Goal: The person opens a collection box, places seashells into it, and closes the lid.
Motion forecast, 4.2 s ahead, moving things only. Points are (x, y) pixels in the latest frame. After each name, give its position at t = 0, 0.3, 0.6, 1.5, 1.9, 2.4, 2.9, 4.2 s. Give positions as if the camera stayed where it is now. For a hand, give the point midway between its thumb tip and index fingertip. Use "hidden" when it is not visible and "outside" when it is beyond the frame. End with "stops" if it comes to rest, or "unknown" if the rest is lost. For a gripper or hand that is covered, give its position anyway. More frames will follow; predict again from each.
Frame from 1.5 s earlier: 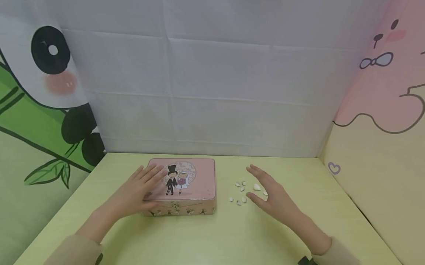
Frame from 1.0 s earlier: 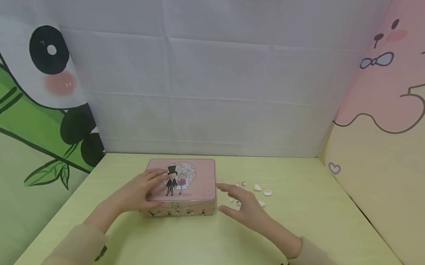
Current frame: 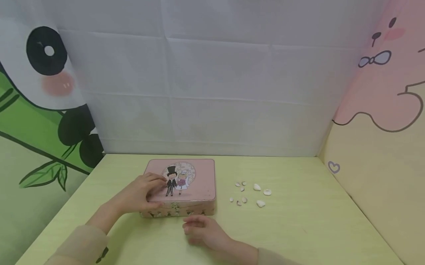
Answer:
right hand: (179, 224) (174, 220) (171, 217) (170, 210) (170, 209) (168, 209) (166, 210) (204, 211)

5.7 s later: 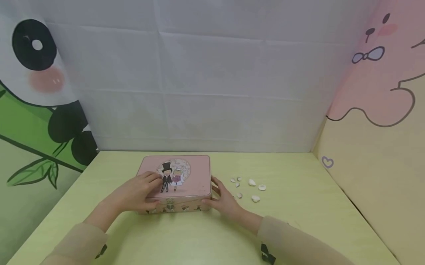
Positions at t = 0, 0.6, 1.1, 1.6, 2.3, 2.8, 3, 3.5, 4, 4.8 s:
left hand: (157, 192) (156, 189) (154, 181) (150, 177) (145, 163) (141, 150) (142, 145) (138, 137) (137, 133) (138, 131)

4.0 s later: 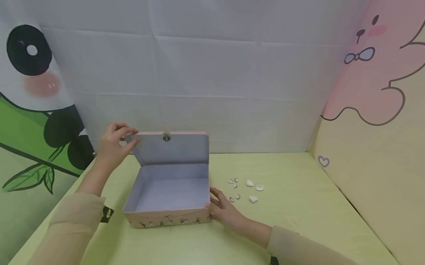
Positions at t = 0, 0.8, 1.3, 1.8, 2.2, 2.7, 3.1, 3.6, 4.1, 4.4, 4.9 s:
left hand: (133, 137) (134, 135) (129, 136) (131, 137) (133, 142) (134, 145) (137, 153) (139, 158) stops

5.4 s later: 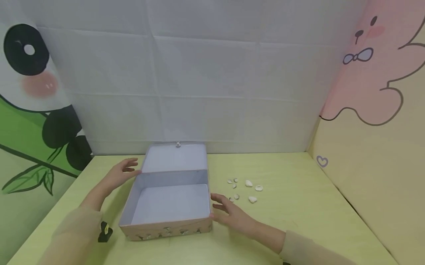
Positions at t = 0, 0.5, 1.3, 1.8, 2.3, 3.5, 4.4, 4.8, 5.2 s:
large white seashell: (252, 199) (252, 199) (252, 199) (252, 199) (251, 199) (250, 192) (223, 186) (210, 189) (201, 192)
left hand: (135, 165) (132, 173) (132, 181) stops
right hand: (205, 203) (215, 199) (244, 188) (249, 190) (243, 197) (241, 192) (215, 187) (203, 190) (194, 192)

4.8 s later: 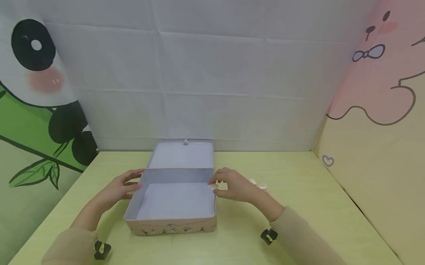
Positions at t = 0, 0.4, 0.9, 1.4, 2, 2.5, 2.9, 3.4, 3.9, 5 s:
large white seashell: (213, 187) (204, 189) (202, 190) (203, 191) stops
right hand: (206, 187) (197, 190) (194, 190) (194, 188) (204, 184) (221, 182) (230, 185) (234, 188) (234, 194) (234, 193)

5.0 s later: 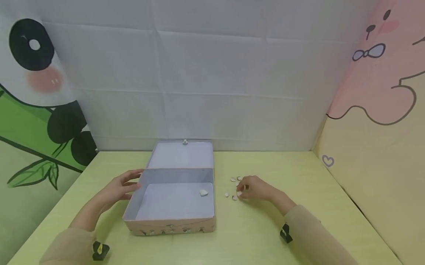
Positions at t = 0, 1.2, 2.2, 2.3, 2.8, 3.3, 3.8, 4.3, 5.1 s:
small white seashell: (239, 194) (220, 188) (204, 192) (204, 192) (195, 201) stops
right hand: (233, 193) (214, 189) (198, 193) (198, 193) (200, 193) (213, 188) (224, 187) (228, 192) (228, 198)

